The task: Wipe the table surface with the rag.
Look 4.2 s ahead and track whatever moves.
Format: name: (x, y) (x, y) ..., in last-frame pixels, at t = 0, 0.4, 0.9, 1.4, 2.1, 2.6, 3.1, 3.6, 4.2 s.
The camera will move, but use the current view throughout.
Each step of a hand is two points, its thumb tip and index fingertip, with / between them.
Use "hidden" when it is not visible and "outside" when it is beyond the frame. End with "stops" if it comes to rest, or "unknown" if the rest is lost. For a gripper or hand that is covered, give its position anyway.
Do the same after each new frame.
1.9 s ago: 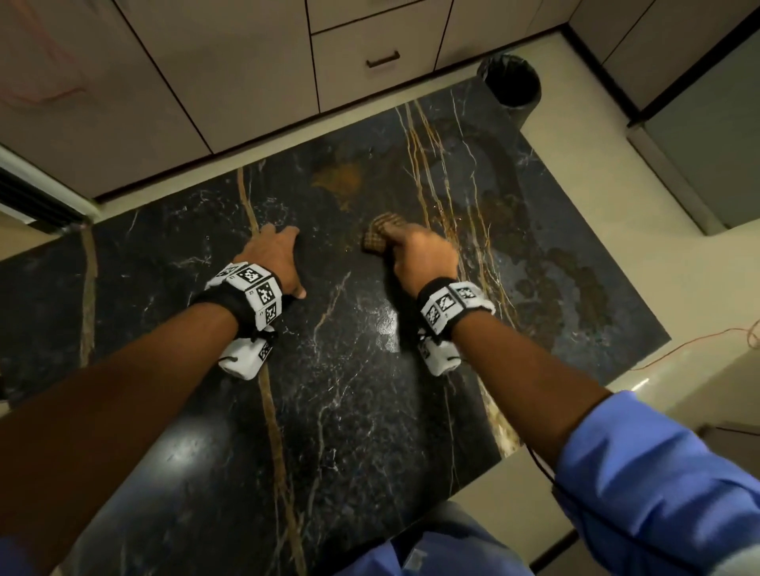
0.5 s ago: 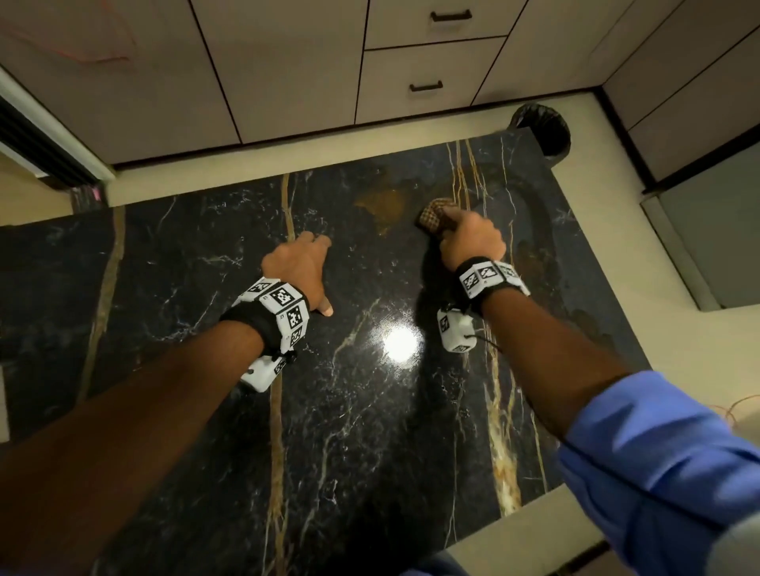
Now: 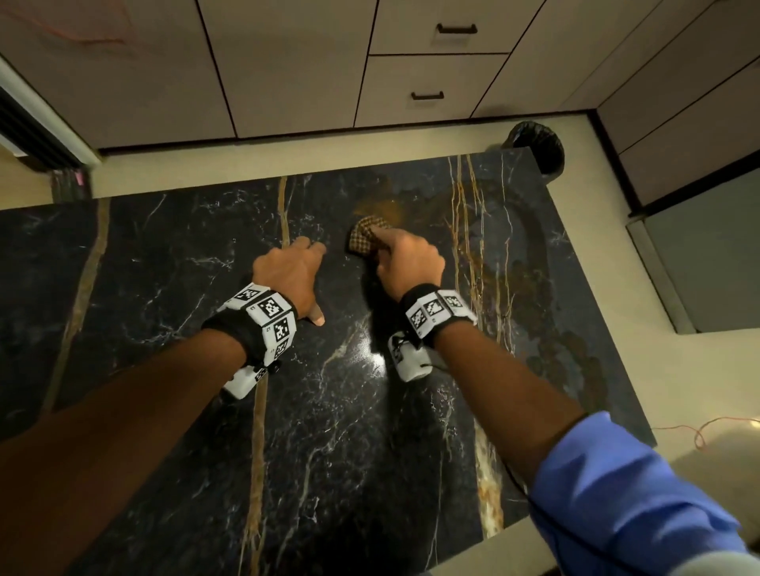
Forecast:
brown checkered rag: (366, 235) (408, 211) (437, 196) (346, 197) (368, 166) (395, 161) (353, 217) (419, 361) (469, 514)
left hand: (324, 327)/(317, 257) (327, 317)/(322, 247) (320, 262)/(303, 206) (317, 266)/(301, 211) (319, 266)/(301, 208) (319, 265)/(302, 202) (319, 264)/(296, 206) (337, 304)/(327, 253) (398, 480)/(381, 422)
right hand: (389, 249)/(373, 228) (420, 229)/(419, 202) (449, 214)/(449, 193) (368, 209)/(355, 189) (389, 183)/(376, 158) (416, 176)/(405, 144) (374, 227)/(350, 203) (441, 370)/(415, 342) (483, 522)/(453, 493)

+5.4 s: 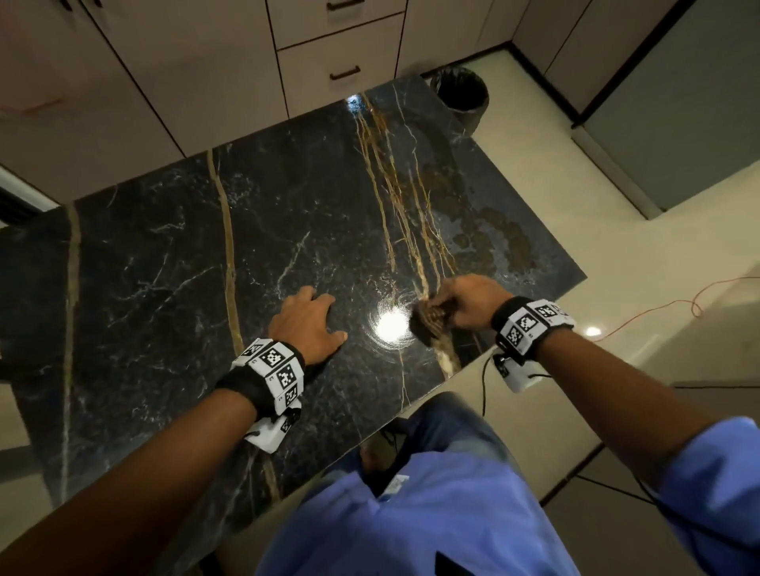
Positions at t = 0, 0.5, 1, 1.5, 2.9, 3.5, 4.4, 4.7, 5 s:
brown checkered rag: (430, 322) (426, 339) (455, 312) (468, 321) (488, 306) (521, 254) (470, 246) (426, 250) (487, 223)
left hand: (348, 333)/(331, 299) (389, 317)/(375, 287) (413, 291)/(399, 269) (435, 288)/(426, 271) (422, 320)/(410, 295) (445, 310)/(417, 269) (440, 288)/(408, 264) (403, 301)/(377, 263) (394, 306)/(374, 268)
right hand: (447, 319)/(430, 307) (422, 331)/(413, 320) (440, 310)/(442, 276) (474, 308)/(458, 283) (496, 304)/(484, 270) (529, 246)/(517, 218) (477, 235)/(465, 207) (442, 249)/(422, 223) (500, 218)/(485, 196)

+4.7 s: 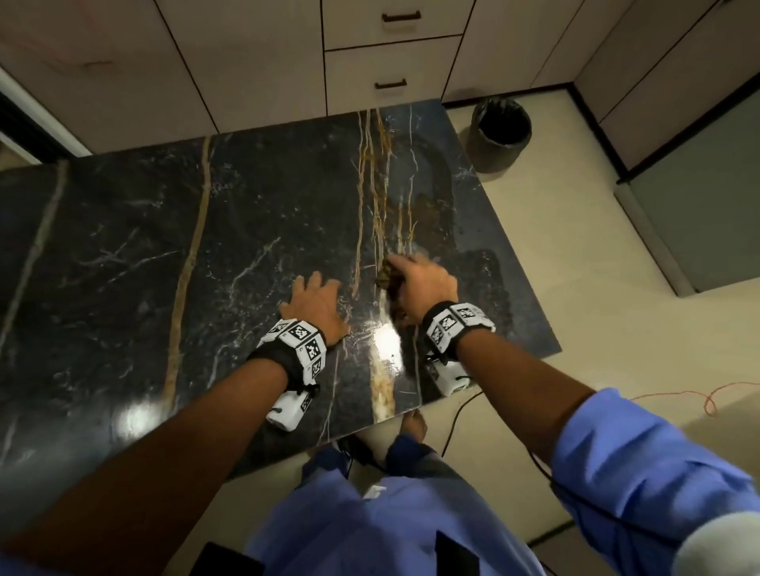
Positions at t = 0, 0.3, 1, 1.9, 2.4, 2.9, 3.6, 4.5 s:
brown checkered rag: (389, 283) (462, 270) (462, 243) (396, 233) (432, 194) (366, 206) (357, 190) (358, 165)
left hand: (351, 330)/(337, 285) (341, 333)/(333, 289) (364, 280)/(350, 245) (365, 277)/(351, 246) (360, 244)/(347, 223) (342, 225)/(333, 203) (331, 205)/(324, 183) (335, 195)/(319, 158)
right hand: (406, 286)/(391, 254) (476, 268)/(467, 240) (468, 237)/(463, 214) (402, 223)/(390, 199) (440, 199)/(436, 168) (379, 209)/(362, 182) (368, 189)/(352, 169) (369, 166)/(355, 147)

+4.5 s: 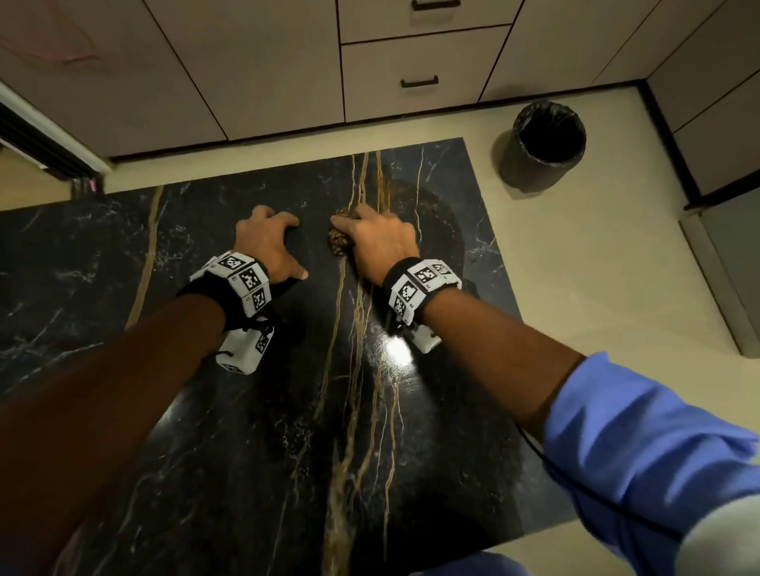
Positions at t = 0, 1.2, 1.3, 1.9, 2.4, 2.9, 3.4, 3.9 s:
brown checkered rag: (340, 239) (322, 206) (315, 207) (351, 172) (438, 137) (465, 197) (448, 198) (395, 155)
left hand: (307, 277)/(293, 222) (310, 279)/(299, 198) (313, 281)/(300, 201) (365, 242)/(339, 186) (367, 250)/(345, 183) stops
right hand: (353, 241)/(338, 214) (336, 210)/(317, 180) (328, 208)/(312, 184) (358, 174)/(353, 155) (453, 150)/(435, 112) (478, 193)/(452, 178) (464, 198)/(442, 182) (411, 151)/(385, 140)

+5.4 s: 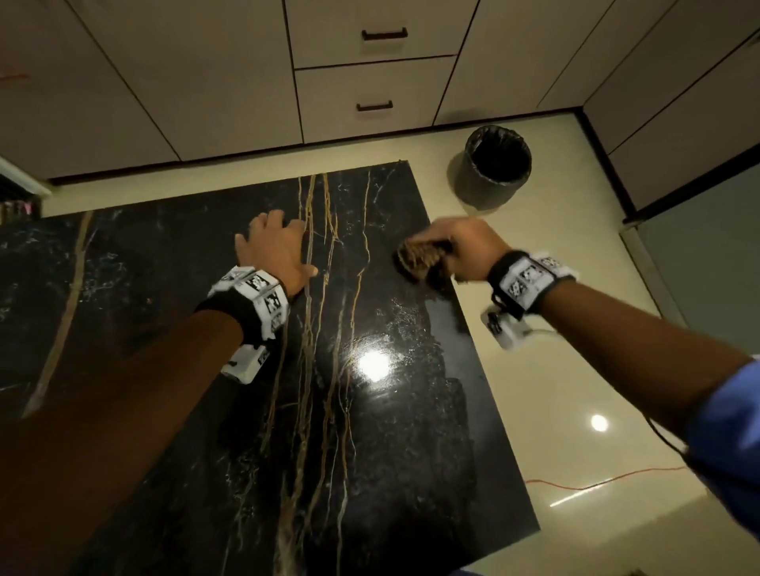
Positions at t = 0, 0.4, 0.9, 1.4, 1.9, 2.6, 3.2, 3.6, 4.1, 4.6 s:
brown checkered rag: (422, 260) (359, 175) (410, 265) (422, 282) (437, 267) (393, 270) (452, 346) (451, 406) (470, 361) (472, 416)
left hand: (320, 273)/(302, 223) (330, 347)/(306, 280) (323, 359)/(309, 282) (325, 360)/(308, 281) (323, 358)/(309, 283) (331, 368)/(329, 314) (370, 423)/(364, 362) (368, 433)/(364, 358) (368, 436)/(363, 360) (363, 474)/(358, 411)
right hand: (432, 255)/(412, 240) (376, 174)/(354, 154) (429, 252)/(394, 253) (440, 280)/(409, 275) (460, 271)/(429, 255) (411, 269)/(383, 254) (475, 341)/(437, 332) (462, 399)/(432, 405) (486, 361)/(459, 349) (497, 415)/(468, 397)

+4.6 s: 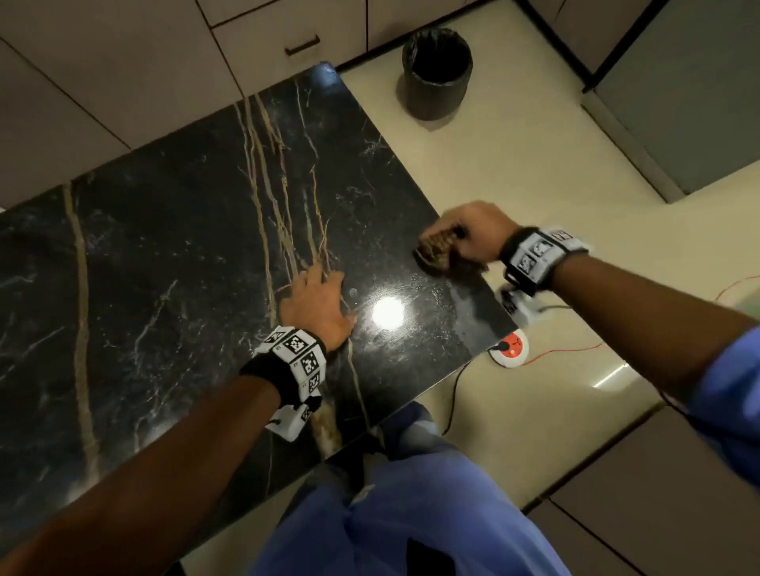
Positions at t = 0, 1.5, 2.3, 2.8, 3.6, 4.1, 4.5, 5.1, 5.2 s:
brown checkered rag: (436, 251) (444, 376) (462, 303) (492, 341) (470, 346) (465, 351) (417, 290) (460, 290) (465, 302)
left hand: (356, 316)/(339, 273) (340, 373)/(330, 305) (368, 370)/(350, 308) (399, 378)/(384, 310) stops
right hand: (455, 242)/(429, 237) (454, 374)/(425, 382) (475, 292)/(453, 290) (510, 330)/(478, 330) (487, 348)/(469, 326) (483, 344)/(452, 334) (431, 298)/(408, 277) (469, 292)/(447, 273) (477, 311)/(462, 286)

